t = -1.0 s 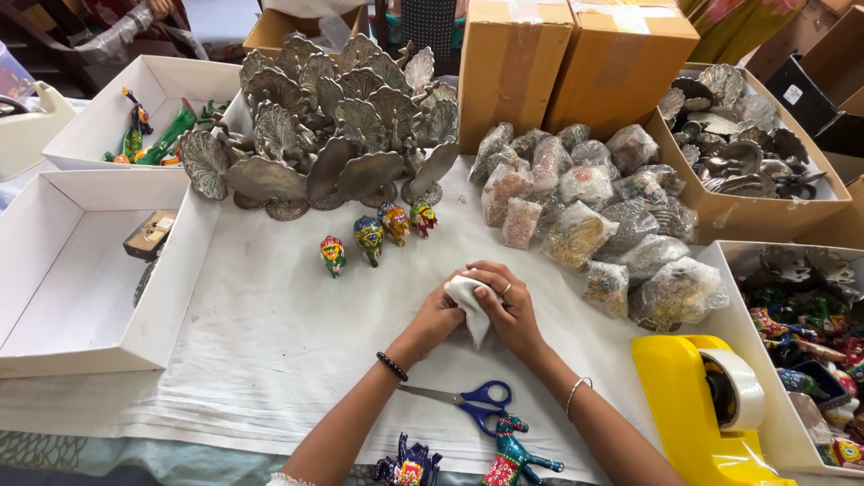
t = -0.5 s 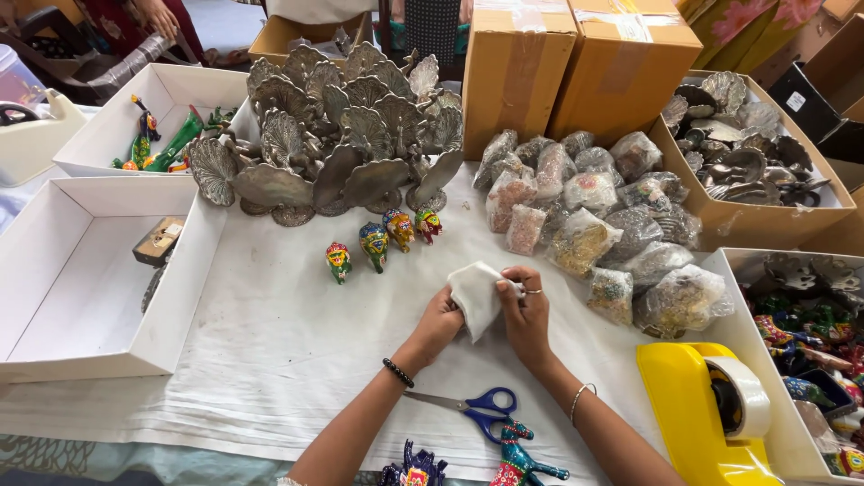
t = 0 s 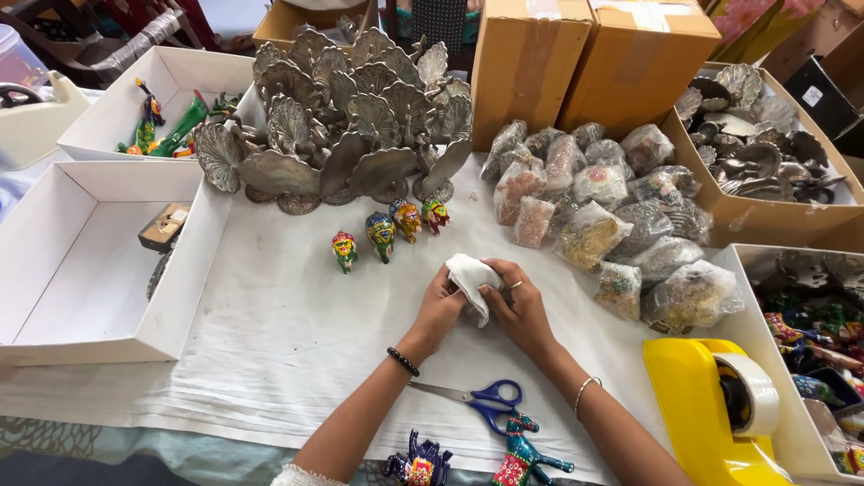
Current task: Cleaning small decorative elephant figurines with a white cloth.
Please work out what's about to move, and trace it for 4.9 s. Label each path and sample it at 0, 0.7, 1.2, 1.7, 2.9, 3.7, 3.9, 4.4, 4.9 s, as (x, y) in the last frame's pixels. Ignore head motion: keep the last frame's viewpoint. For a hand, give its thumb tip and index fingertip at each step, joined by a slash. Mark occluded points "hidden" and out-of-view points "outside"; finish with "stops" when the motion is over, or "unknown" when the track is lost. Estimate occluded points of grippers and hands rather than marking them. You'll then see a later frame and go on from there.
white cloth: (473, 281) (502, 269) (479, 282) (475, 286) (479, 290) (481, 297) (480, 292) (493, 298) (489, 294)
small painted elephant figurine: hidden (485, 276) (481, 294) hidden hidden hidden hidden (473, 297) (468, 290)
left hand: (472, 285)/(473, 265) (487, 288)/(480, 271) (477, 284)/(481, 267) (476, 288)/(480, 283) (478, 300)/(487, 291) (478, 302)/(489, 279) (478, 292)/(483, 280) (488, 298)/(496, 284) (481, 290)/(489, 277)
right hand: (482, 287)/(485, 263) (511, 275)/(510, 258) (496, 286)/(488, 271) (488, 291)/(480, 272) (487, 295)/(480, 271) (493, 293)/(487, 262) (490, 292)/(487, 263) (508, 279)/(490, 263) (502, 282)/(489, 266)

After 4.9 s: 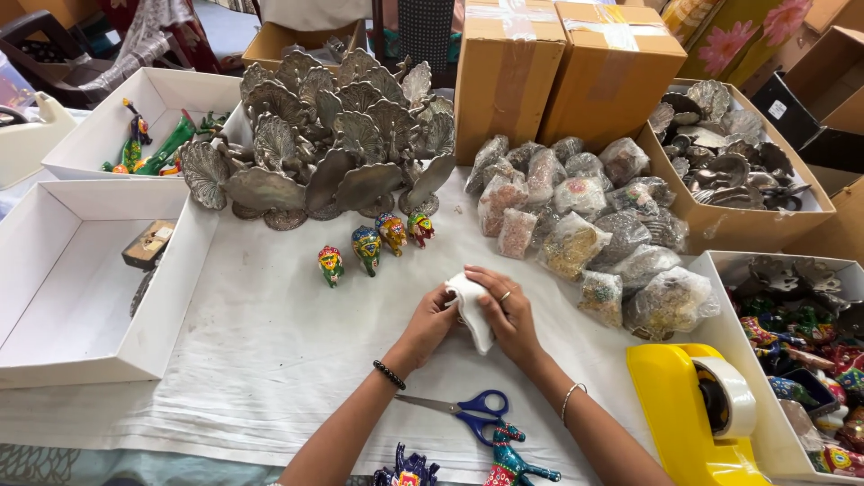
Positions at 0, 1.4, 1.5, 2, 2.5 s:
white cloth: (471, 304) (475, 286) stops
right hand: (483, 292)/(471, 275) (478, 291)/(479, 264) (478, 290)/(479, 262) (487, 295)/(472, 271) (497, 290)/(496, 246)

